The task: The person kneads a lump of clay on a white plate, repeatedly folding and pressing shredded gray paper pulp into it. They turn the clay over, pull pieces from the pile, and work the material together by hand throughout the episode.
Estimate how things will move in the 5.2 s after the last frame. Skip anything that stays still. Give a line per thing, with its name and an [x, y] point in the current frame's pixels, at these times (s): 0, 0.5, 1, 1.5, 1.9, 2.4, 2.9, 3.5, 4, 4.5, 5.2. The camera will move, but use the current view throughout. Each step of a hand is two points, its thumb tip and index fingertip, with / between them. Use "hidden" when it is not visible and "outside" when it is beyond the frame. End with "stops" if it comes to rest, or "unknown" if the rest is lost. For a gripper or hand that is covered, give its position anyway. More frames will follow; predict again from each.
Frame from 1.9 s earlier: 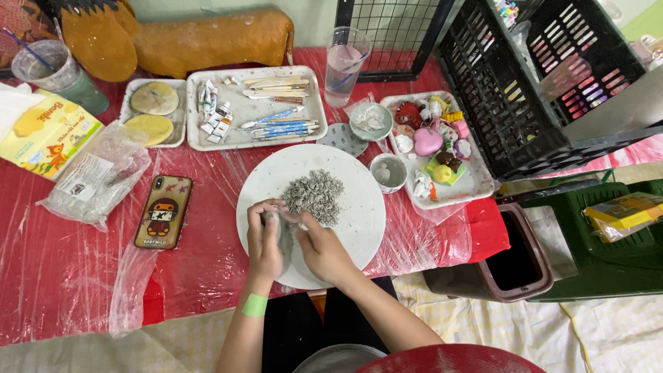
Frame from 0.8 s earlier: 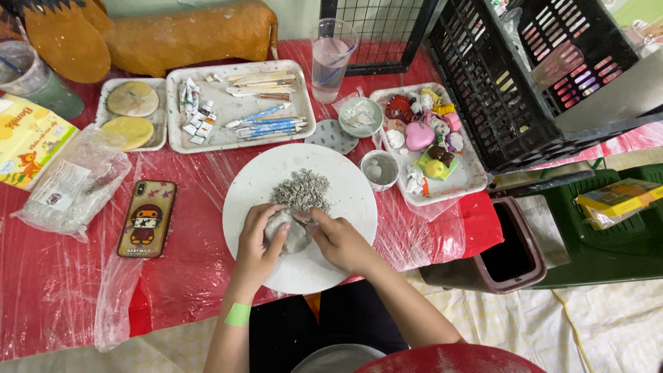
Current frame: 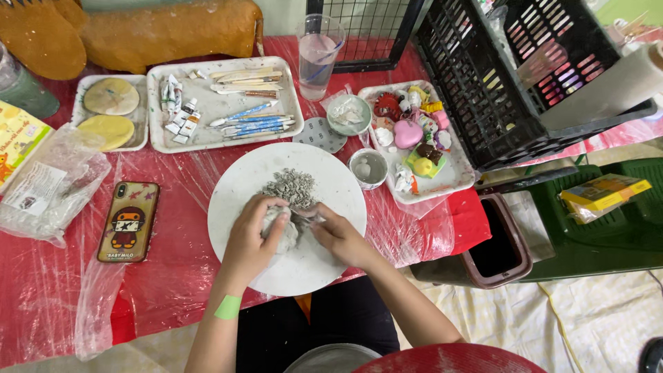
gray clay lump: [281, 229] [279, 227] [275, 226] [285, 224] [218, 247] [197, 264] [218, 264] [221, 263] [224, 263] [225, 266] [256, 208]
wooden-handled loop sculpting tool: [306, 218] [299, 219] [301, 229] [335, 214] [304, 248] [271, 252] [316, 273] [313, 250] [302, 238] [286, 222] [317, 219]
left hand: [285, 216]/[283, 205] [282, 214]/[278, 208] [279, 209]/[275, 206] [276, 208]/[280, 201] [190, 232]/[200, 220] [169, 250]/[181, 239] [184, 250]/[200, 240] [187, 251]/[204, 240] [191, 249]/[209, 241] [190, 259]/[212, 252] [265, 209]/[245, 189]
right hand: [312, 227]/[301, 216] [306, 229]/[297, 216] [307, 239]/[297, 225] [331, 220]/[324, 210] [293, 225]/[276, 232] [261, 222]/[248, 231] [288, 249]/[275, 266] [289, 235]/[271, 241] [285, 218]/[263, 219] [272, 194]/[256, 203] [323, 229]/[308, 214]

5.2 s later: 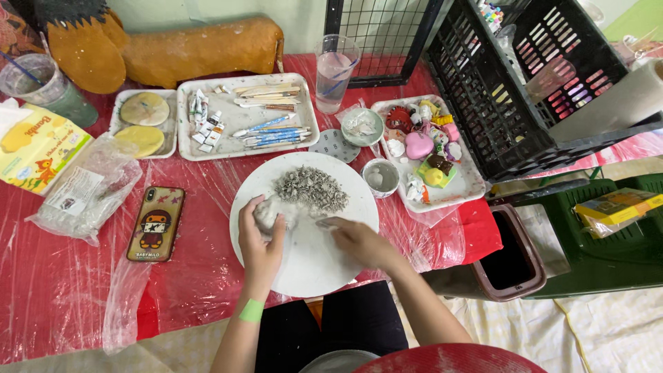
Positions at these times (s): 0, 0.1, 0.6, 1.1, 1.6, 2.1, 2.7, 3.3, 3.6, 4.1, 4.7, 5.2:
gray clay lump: [272, 216] [281, 217] [276, 213] [282, 212] [293, 220] [298, 225] [300, 229] [286, 222] stops
wooden-handled loop sculpting tool: [329, 228] [327, 217] [325, 220] [322, 223] [319, 227] [324, 231] [325, 216] hidden hidden hidden hidden [300, 212]
left hand: [281, 216]/[262, 197] [284, 215]/[274, 196] [270, 203]/[264, 194] [284, 201]/[276, 190] [307, 231]/[288, 193] [314, 238]/[290, 199] [315, 243]/[294, 203] [303, 234]/[279, 199] stops
right hand: [335, 238]/[322, 223] [330, 234]/[321, 213] [311, 222]/[295, 203] [320, 225]/[307, 211] [328, 234]/[316, 223] [336, 239]/[331, 232] [338, 231]/[321, 214] [315, 235]/[310, 222] [326, 243]/[320, 231] [322, 236]/[316, 224] [320, 232]/[314, 222] [307, 225]/[308, 217]

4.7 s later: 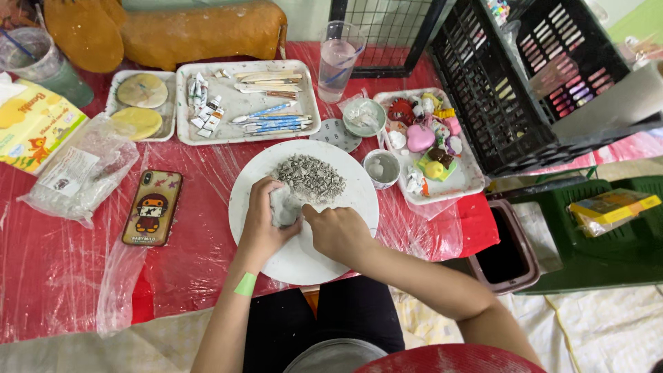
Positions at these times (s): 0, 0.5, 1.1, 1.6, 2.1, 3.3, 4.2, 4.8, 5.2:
gray clay lump: [285, 206] [287, 209] [287, 185] [275, 206] [283, 214] [273, 208] [283, 203] stops
wooden-handled loop sculpting tool: hidden [298, 203] [322, 209] [331, 213] [326, 219] [305, 222] hidden hidden hidden
left hand: [300, 220]/[279, 183] [303, 220]/[279, 186] [274, 198]/[296, 168] [297, 223]/[267, 179] [291, 225]/[276, 197] [275, 187]/[274, 186] [272, 186]/[277, 181] [276, 186]/[278, 179] [280, 186]/[280, 180]
right hand: [319, 224]/[313, 213] [306, 216]/[306, 208] [327, 221]/[317, 197] [328, 219]/[326, 206] [326, 228]/[324, 216] [308, 233]/[307, 223] [316, 233]/[309, 217] [309, 231]/[304, 218] [311, 227]/[307, 213]

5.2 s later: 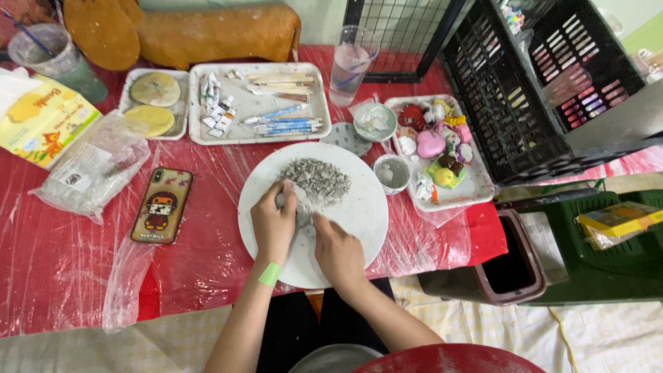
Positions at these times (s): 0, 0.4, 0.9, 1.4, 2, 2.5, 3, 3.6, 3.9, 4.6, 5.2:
right hand: [317, 230]/[314, 217] [318, 235]/[314, 222] [318, 227]/[314, 214] [319, 233]/[318, 224] [323, 230]/[320, 221] [327, 227]/[329, 220] [324, 233]/[322, 223] [320, 238]/[318, 228] [328, 231]/[327, 222] stops

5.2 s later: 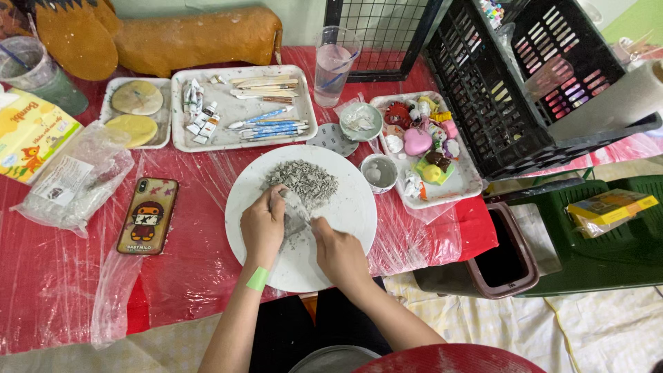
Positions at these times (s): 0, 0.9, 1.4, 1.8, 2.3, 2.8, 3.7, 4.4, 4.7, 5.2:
wooden-handled loop sculpting tool: hidden hidden [320, 219] hidden hidden hidden hidden [320, 205] hidden hidden
right hand: [314, 230]/[313, 223] [317, 229]/[311, 220] [329, 231]/[330, 225] [312, 214]/[311, 203] [319, 231]/[318, 221] [319, 233]/[316, 221] [322, 232]/[323, 229] [314, 207]/[316, 197] [311, 208]/[302, 197] [319, 221]/[307, 210]

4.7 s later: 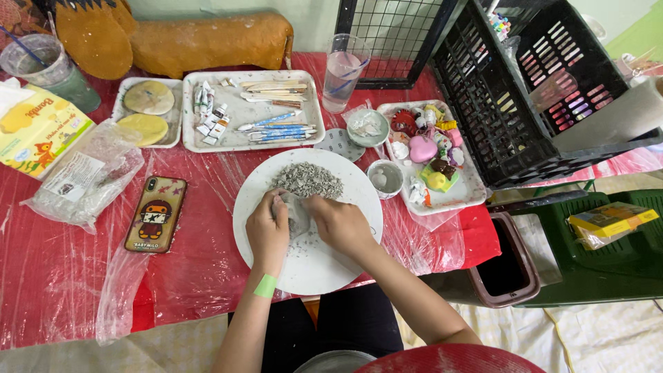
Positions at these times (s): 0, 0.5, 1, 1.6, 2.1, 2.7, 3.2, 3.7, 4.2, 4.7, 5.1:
gray clay lump: [294, 213] [295, 213] [300, 213] [297, 212] [300, 215] [299, 218] [333, 223] [357, 244] [384, 222] [378, 219] [380, 212]
pile of gray shreds: [308, 181] [308, 181] [308, 181] [308, 181] [308, 181] [308, 181] [308, 181] [308, 181] [320, 202] [312, 208] [318, 205]
left hand: [278, 198]/[283, 191] [282, 195]/[286, 189] [284, 196]/[289, 189] [280, 193]/[287, 188] [284, 196]/[288, 190] [288, 199]/[290, 192] [343, 219]/[324, 190] [303, 257]/[272, 203] [341, 256]/[303, 183] [295, 286]/[273, 216] [343, 249]/[324, 198]
right hand: [314, 213]/[306, 202] [322, 226]/[311, 215] [329, 237]/[316, 224] [323, 235]/[316, 225] [326, 236]/[317, 223] [315, 218]/[313, 205] [350, 230]/[339, 204] [358, 263]/[360, 233] [388, 231]/[388, 216] [381, 227]/[380, 213] [381, 221]/[381, 205]

